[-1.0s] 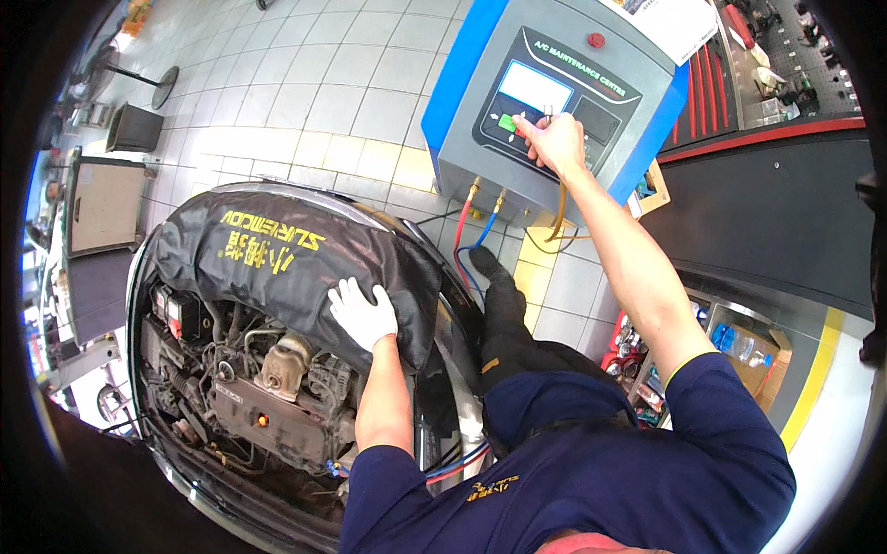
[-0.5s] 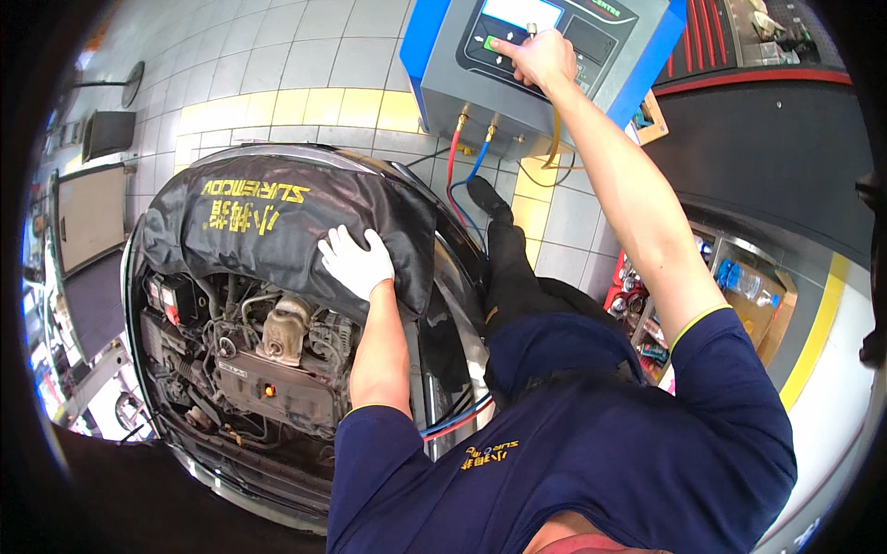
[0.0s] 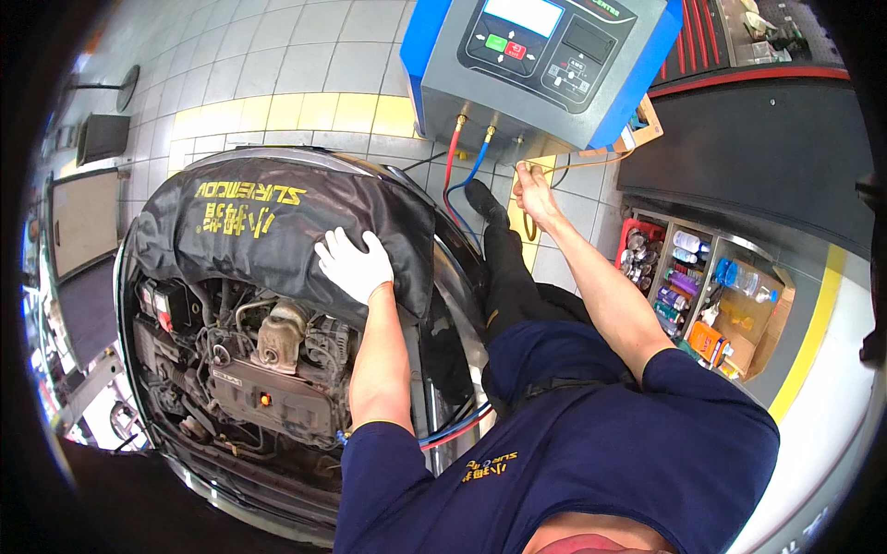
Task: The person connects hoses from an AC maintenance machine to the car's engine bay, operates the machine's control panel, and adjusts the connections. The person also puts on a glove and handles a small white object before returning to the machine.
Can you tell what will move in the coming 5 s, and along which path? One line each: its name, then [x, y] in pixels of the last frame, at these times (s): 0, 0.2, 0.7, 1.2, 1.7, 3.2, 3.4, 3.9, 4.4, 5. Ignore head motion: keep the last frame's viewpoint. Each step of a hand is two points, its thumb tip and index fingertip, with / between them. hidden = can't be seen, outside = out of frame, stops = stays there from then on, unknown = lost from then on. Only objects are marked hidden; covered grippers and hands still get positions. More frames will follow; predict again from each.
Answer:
yellow refrigerant hose with brass fitting: [529, 226] [531, 221] [516, 202] [509, 200] [546, 182] [554, 179] [550, 178] [509, 191] stops
right hand: [522, 158]/[522, 169] [516, 155]/[520, 160] [508, 141]/[512, 152] [512, 140]/[509, 152] [516, 140]/[512, 147] [515, 140]/[510, 145] [513, 141]/[509, 146] [518, 142]/[514, 145] [527, 129]/[531, 136] [536, 120]/[530, 131]

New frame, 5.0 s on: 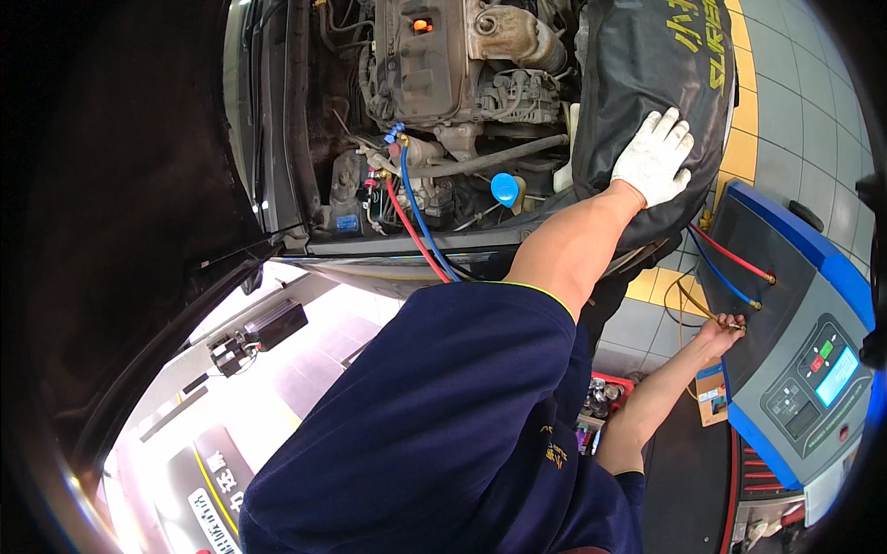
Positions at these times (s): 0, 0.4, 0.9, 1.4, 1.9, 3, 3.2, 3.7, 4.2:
yellow refrigerant hose with brass fitting: [687, 295] [687, 298] [685, 304] [690, 299] [691, 300] [702, 291] [700, 287] [693, 282] [696, 363]
left hand: [687, 173]/[688, 137] [687, 173]/[688, 138] [687, 173]/[688, 144] [683, 170]/[685, 134] [680, 167]/[685, 134] [673, 156]/[679, 126] [671, 154]/[677, 125] [664, 153]/[674, 123] [800, 264]/[814, 229]
right hand: [747, 330]/[739, 323] [748, 329]/[741, 321] [742, 325]/[733, 323] [735, 318]/[732, 313] [736, 315]/[731, 312] [732, 309]/[734, 303] [729, 305]/[731, 298] [710, 310]/[708, 302] [684, 390]/[683, 386]

